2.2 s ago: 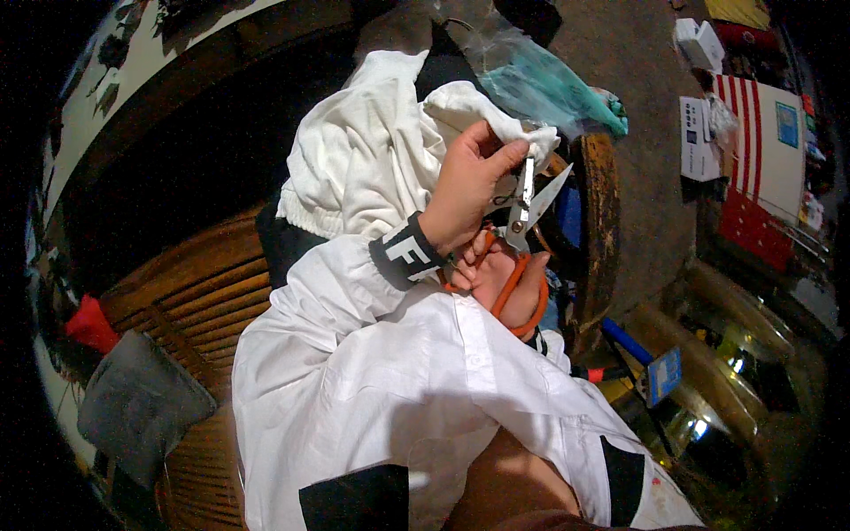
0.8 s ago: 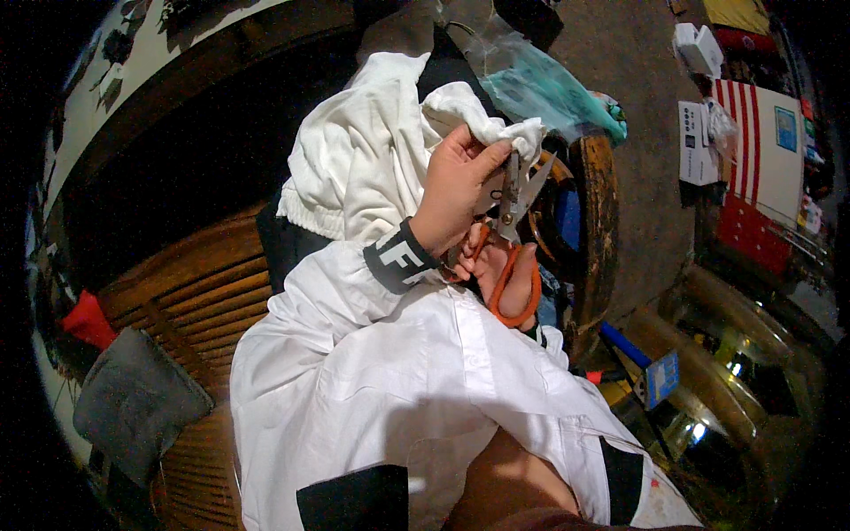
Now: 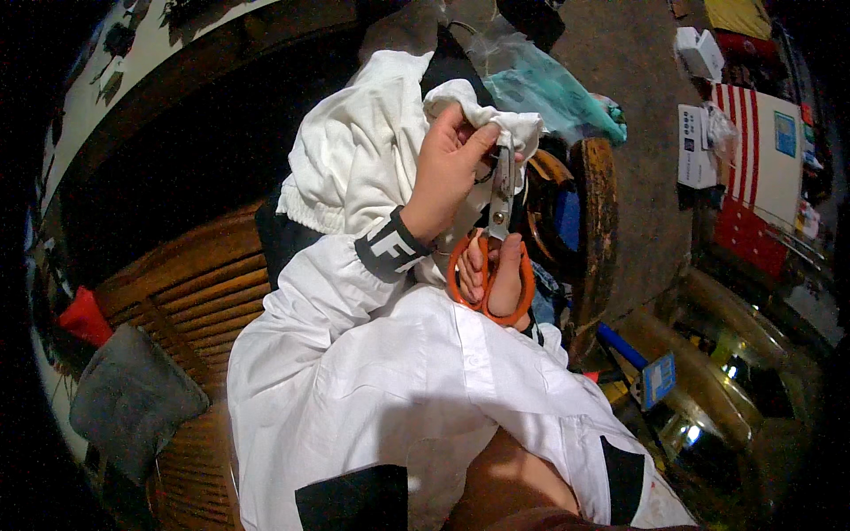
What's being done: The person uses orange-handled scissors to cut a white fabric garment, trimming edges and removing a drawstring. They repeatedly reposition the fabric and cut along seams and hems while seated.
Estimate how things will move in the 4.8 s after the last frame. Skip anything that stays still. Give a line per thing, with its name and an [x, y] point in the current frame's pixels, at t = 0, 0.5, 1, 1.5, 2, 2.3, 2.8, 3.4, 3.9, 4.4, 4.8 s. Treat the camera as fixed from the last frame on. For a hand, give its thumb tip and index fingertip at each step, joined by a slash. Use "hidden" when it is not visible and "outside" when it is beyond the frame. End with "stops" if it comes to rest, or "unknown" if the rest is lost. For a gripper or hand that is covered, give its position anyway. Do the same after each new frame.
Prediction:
black drawstring with toggle: [485, 173] [487, 175] [489, 177] [493, 168] [489, 166] [493, 155] hidden hidden hidden hidden [493, 157]
left hand: [498, 127]/[497, 123] [501, 142]/[498, 139] [497, 138]/[495, 133] [494, 142]/[490, 137] [486, 139]/[480, 134] [480, 144]/[469, 115] [503, 157]/[501, 144] [504, 160]/[495, 152] [495, 156]/[479, 156] [486, 144]/[474, 132] [483, 141]/[488, 130]
right hand: [516, 229]/[478, 263] [529, 226]/[482, 257] [529, 228]/[477, 260] [528, 230]/[478, 265] [514, 224]/[475, 260] [508, 222]/[479, 253] [510, 236]/[487, 245] [530, 245]/[483, 248] [526, 230]/[461, 257] [520, 230]/[463, 242] [552, 238]/[480, 261]

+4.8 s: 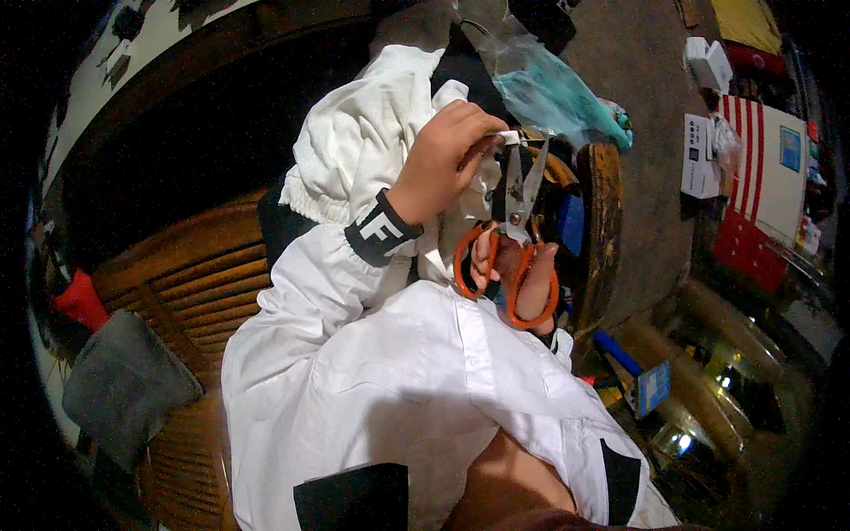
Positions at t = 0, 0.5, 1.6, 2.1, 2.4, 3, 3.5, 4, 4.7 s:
orange-handled scissors: [514, 226] [513, 227] [567, 160] [567, 150] [569, 150] [563, 153] [564, 149] [521, 244] [511, 245]
black drawstring with toggle: [502, 157] hidden [485, 164] [487, 177] [491, 189] [490, 183] [490, 184] [494, 172] [483, 175]
left hand: [493, 140]/[499, 129] [500, 151]/[513, 137] [474, 146]/[471, 133] [476, 157]/[474, 143] [478, 164]/[481, 150] [481, 169]/[478, 157] [478, 171]/[488, 153] [468, 159]/[481, 143] [468, 158]/[478, 147]
right hand: [557, 240]/[483, 260] [534, 228]/[489, 263] [500, 170]/[515, 161] [500, 155]/[512, 151] [501, 160]/[515, 154] [495, 172]/[511, 161] [507, 171]/[517, 162] [535, 270]/[501, 273] [532, 275]/[498, 281]

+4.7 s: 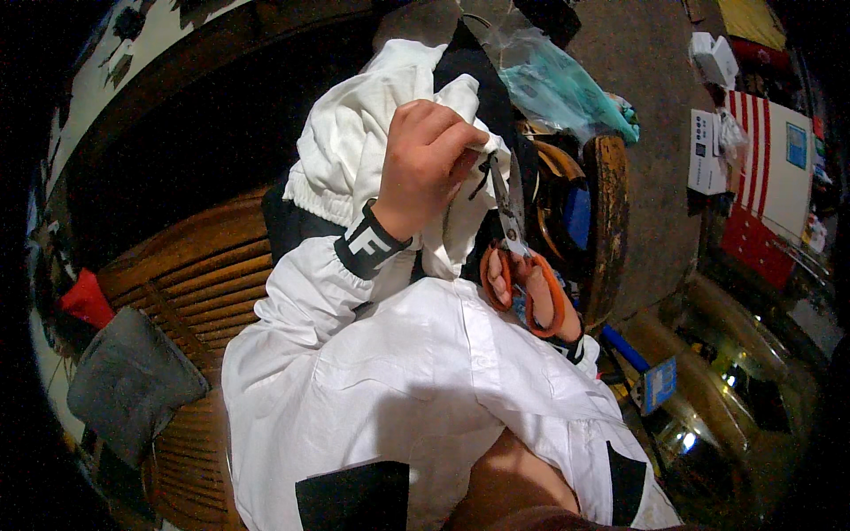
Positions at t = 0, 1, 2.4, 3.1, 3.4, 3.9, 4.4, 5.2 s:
orange-handled scissors: [514, 239] [526, 231] [494, 241] [498, 238] [495, 238] [571, 211] [572, 163] [586, 143]
white fabric garment: [375, 130] [380, 134] [383, 139] [383, 138] [383, 138] [388, 145] [383, 141] [381, 134]
black drawstring with toggle: [485, 169] [500, 163] hidden hidden hidden [501, 225] [485, 161] [518, 153]
left hand: [470, 151]/[480, 140] [507, 200]/[507, 165] [488, 176]/[470, 182] [490, 185]/[469, 194] [486, 186]/[464, 198] [483, 232]/[468, 233] [467, 187]/[467, 188] [467, 176]/[462, 169]
right hand: [535, 270]/[501, 276] [588, 250]/[496, 265] [519, 244]/[478, 284] [512, 241]/[480, 275] [520, 236]/[476, 276] [596, 215]/[546, 236] [487, 184]/[510, 174] [527, 160]/[544, 145]

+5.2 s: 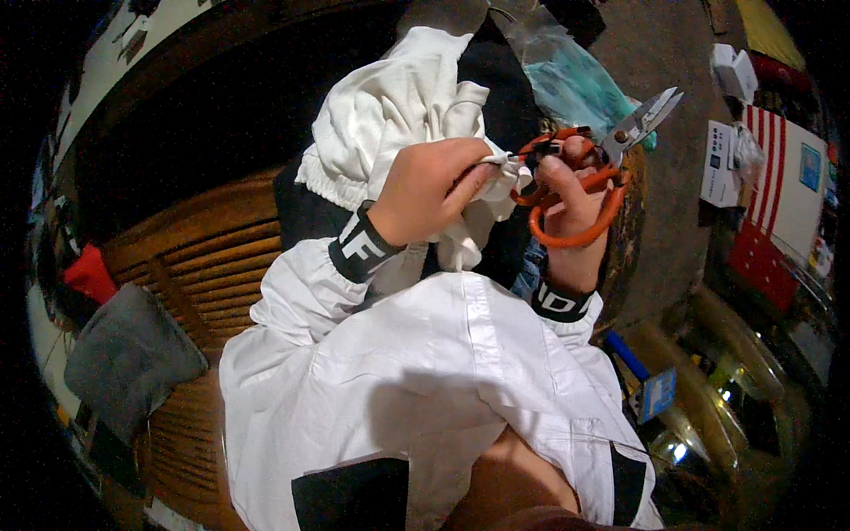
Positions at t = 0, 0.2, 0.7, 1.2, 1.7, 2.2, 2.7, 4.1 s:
orange-handled scissors: [612, 149] [629, 147] [620, 143] [627, 147] [623, 140] [617, 144] [635, 153] [638, 191]
white fabric garment: [402, 122] [403, 114] [400, 114] [404, 114] [404, 114] [404, 114] [424, 100] [411, 115]
black drawstring with toggle: [542, 153] [577, 143] [584, 132] [557, 139] [558, 145] [445, 47] [440, 206] [504, 182]
left hand: [488, 171]/[483, 163] [474, 162]/[473, 151] [514, 172]/[524, 136] [539, 158]/[534, 153] [538, 161]/[535, 168] [434, 60]/[459, 90] [364, 96]/[464, 182] [512, 162]/[506, 84]
right hand: [552, 160]/[568, 146] [589, 163]/[588, 142] [600, 166]/[582, 137] [570, 155]/[572, 132] [564, 160]/[580, 141] [551, 157]/[561, 144] [551, 154]/[577, 145] [553, 187]/[568, 175]

